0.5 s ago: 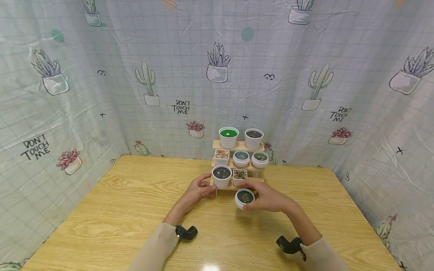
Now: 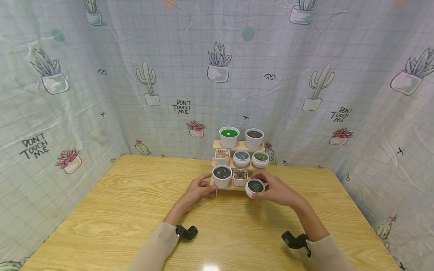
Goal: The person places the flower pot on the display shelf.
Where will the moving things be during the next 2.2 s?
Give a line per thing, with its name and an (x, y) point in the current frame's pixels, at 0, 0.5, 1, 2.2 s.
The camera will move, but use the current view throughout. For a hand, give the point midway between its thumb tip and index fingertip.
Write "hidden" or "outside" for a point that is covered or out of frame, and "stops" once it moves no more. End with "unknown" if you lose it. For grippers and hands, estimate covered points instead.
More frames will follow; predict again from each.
round white flower pot with dark teal filling: (255, 188) (261, 179) stops
right hand: (250, 188) (255, 177) (259, 177) (259, 179)

